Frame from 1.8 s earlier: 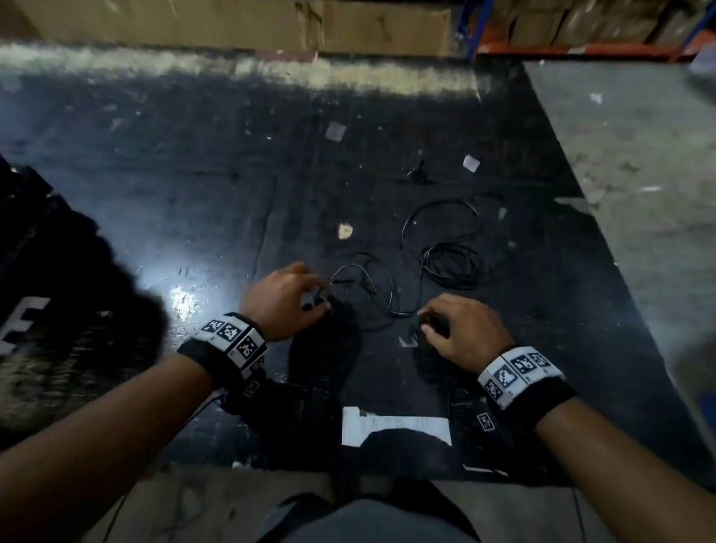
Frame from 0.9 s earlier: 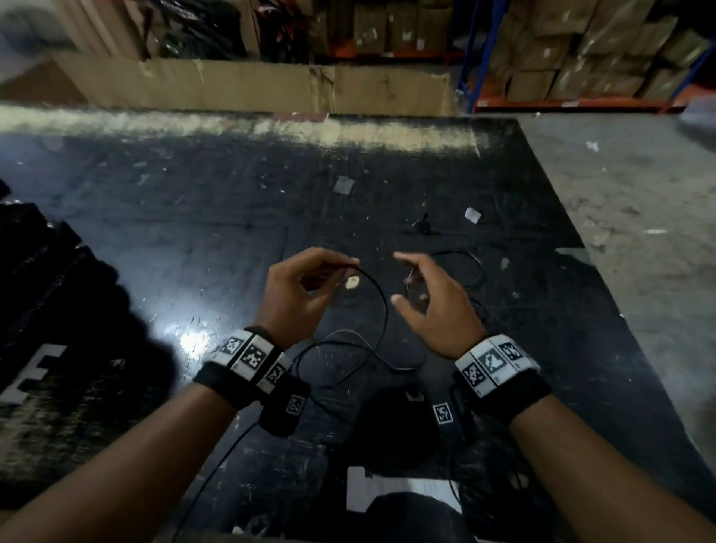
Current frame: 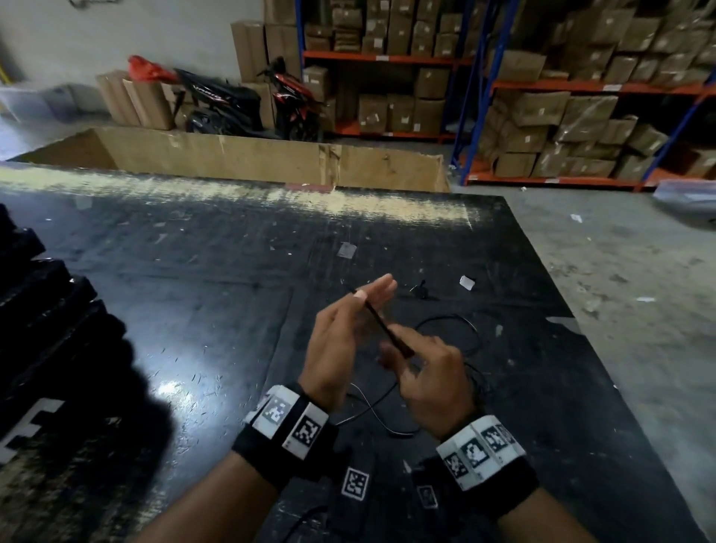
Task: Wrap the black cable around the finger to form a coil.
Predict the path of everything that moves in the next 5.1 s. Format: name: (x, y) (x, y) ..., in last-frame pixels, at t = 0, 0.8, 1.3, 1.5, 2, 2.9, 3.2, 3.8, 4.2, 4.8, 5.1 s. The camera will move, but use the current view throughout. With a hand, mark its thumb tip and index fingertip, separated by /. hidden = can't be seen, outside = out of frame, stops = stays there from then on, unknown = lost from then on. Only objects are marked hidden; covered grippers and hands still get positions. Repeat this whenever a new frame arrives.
black cable: (397, 364) (397, 369) (399, 363) (387, 362) (368, 349) (352, 338) (348, 315) (371, 337) (356, 322) (347, 309) (361, 372)
left hand: (356, 294)/(386, 280) (283, 210)/(322, 180) (381, 349)/(416, 342) (363, 327)/(393, 319) (309, 234)/(340, 212) (339, 300)/(366, 280) (305, 235)/(335, 214) (376, 316)/(411, 309) (346, 288)/(372, 284) (337, 256)/(377, 257) (374, 343)/(397, 357)
right hand: (384, 343)/(378, 327) (401, 374)/(400, 397) (389, 304)/(399, 318) (384, 312)/(384, 327) (390, 381)/(379, 410) (378, 319)/(361, 331) (379, 367)/(360, 387) (387, 289)/(409, 300) (386, 294)/(376, 318) (381, 354)/(382, 380) (380, 278)/(389, 298)

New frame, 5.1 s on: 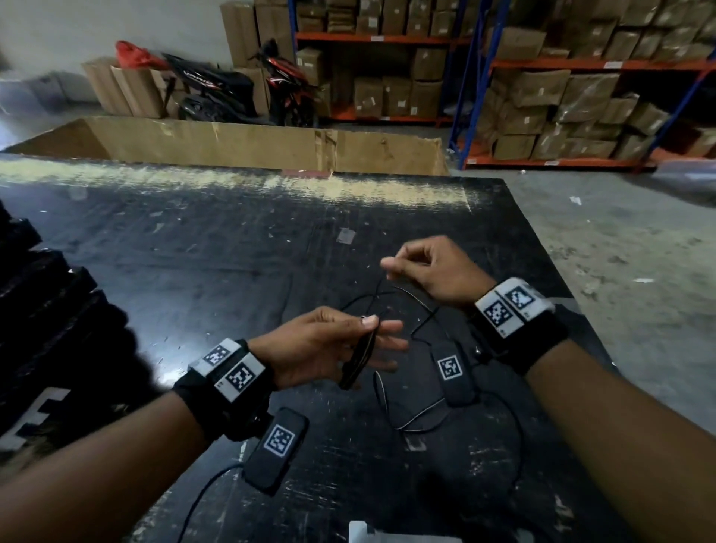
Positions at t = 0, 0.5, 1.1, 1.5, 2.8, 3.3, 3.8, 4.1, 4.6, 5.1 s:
black cable: (364, 353) (351, 322) (336, 285) (355, 362) (357, 356) (342, 302) (343, 257) (327, 238) (360, 363) (327, 312)
left hand: (376, 324)/(399, 337) (344, 278)/(375, 280) (322, 240)/(358, 229) (362, 334)/(392, 335) (361, 329)/(394, 324) (336, 283)/(360, 282) (322, 228)/(346, 211) (303, 204)/(334, 184) (367, 336)/(396, 333) (324, 289)/(344, 277)
right hand: (381, 260)/(390, 279) (374, 316)/(366, 346) (368, 358)/(361, 396) (391, 292)/(416, 301) (375, 290)/(393, 304) (371, 287)/(360, 294) (390, 315)/(383, 338) (374, 342)/(369, 368) (372, 291)/(403, 294) (359, 309)/(341, 320)

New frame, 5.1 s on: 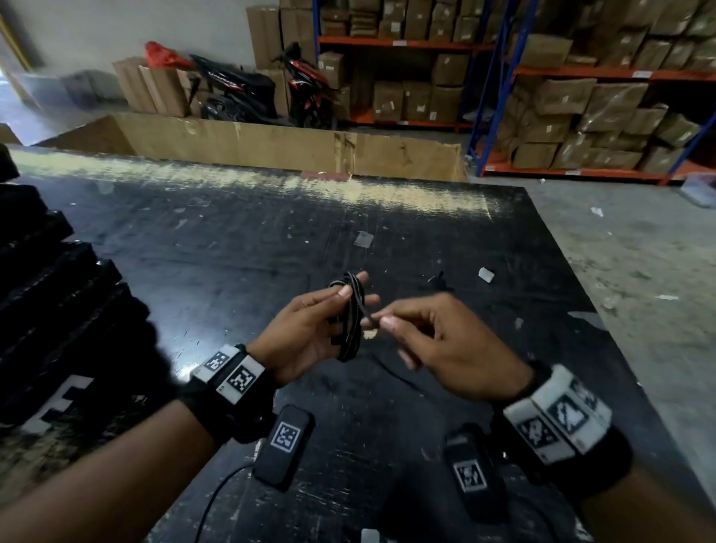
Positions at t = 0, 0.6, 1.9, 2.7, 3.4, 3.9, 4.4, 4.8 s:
black cable: (351, 317) (366, 292) (347, 277) (331, 287) (365, 345) (369, 331) (361, 333) (365, 384)
left hand: (348, 294)/(367, 282) (355, 264)/(383, 246) (329, 245)/(362, 228) (322, 254)/(358, 237) (365, 329)/(383, 323) (363, 305)/(381, 288) (354, 306)/(374, 302) (374, 344)/(384, 354)
right hand: (385, 316)/(367, 326) (378, 368)/(369, 396) (383, 375)/(372, 397) (368, 386)/(383, 406) (383, 295)/(381, 305) (379, 320)/(381, 318) (391, 341)/(388, 327) (385, 359)/(372, 327)

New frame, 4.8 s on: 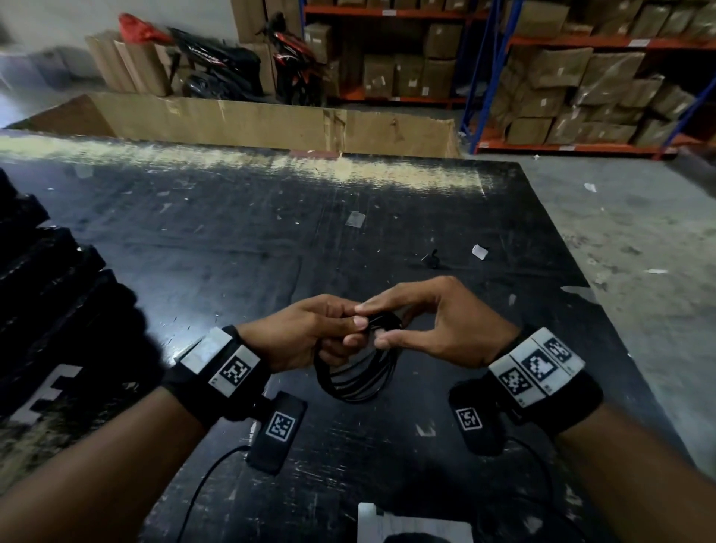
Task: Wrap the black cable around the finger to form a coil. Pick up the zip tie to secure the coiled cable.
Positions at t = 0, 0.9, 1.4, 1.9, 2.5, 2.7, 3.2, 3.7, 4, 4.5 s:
black cable: (357, 364) (394, 339) (377, 319) (374, 297) (388, 302) (390, 310) (395, 318) (395, 332) (394, 336) (392, 349)
black strap tie: (431, 260) (431, 260) (431, 260) (424, 247) (402, 300) (403, 297) (387, 275) (403, 301) (403, 301) (407, 313)
left hand: (365, 323)/(376, 333) (398, 303)/(391, 326) (368, 294)/(365, 312) (365, 269)/(365, 292) (378, 270)/(372, 273) (384, 277)/(377, 278) (384, 284)/(382, 301) (395, 307)/(387, 316) (398, 309)/(397, 318) (409, 328)/(411, 332)
right hand: (377, 338)/(363, 306) (417, 312)/(417, 291) (441, 260)/(442, 250) (432, 252)/(437, 248) (405, 303)/(415, 302) (401, 299)/(410, 300) (399, 308)/(407, 302) (410, 311)/(411, 303) (408, 308)/(412, 301) (408, 320)/(422, 292)

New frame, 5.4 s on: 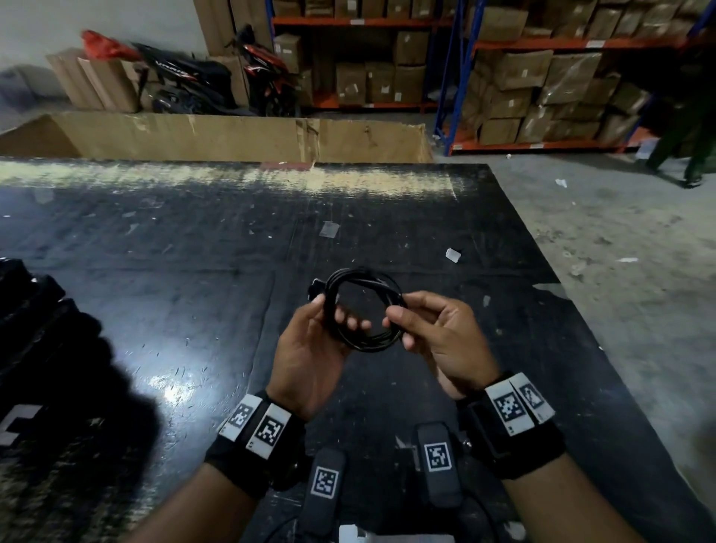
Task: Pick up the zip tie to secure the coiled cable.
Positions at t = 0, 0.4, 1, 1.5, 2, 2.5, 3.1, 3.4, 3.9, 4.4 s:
black cable: (365, 309) (377, 354) (389, 334) (382, 328) (378, 311) (365, 301) (388, 297) (383, 313) (373, 325) (374, 344)
black strap tie: (318, 291) (343, 326) (377, 373) (377, 357) (376, 336) (360, 328) hidden hidden hidden hidden
black strap tie with white tag: (453, 255) (453, 255) (453, 255) (453, 255) (452, 253) (431, 245) (383, 299) (377, 289) (372, 297) (379, 315)
left hand: (326, 294)/(344, 316) (376, 321)/(376, 322) (378, 290)/(388, 328) (372, 299)/(366, 318) (366, 286)/(364, 309) (350, 281)/(361, 297) (374, 291)/(374, 295) (370, 303)/(369, 291) (357, 304)/(368, 308) (365, 318)/(373, 328)
right hand: (390, 313)/(391, 307) (387, 348)/(387, 341) (403, 310)/(408, 308) (423, 270)/(417, 272) (454, 253)/(440, 249) (434, 252)/(423, 247) (385, 306)/(392, 303) (385, 317)/(398, 310) (377, 333)/(378, 318) (388, 318)/(387, 313)

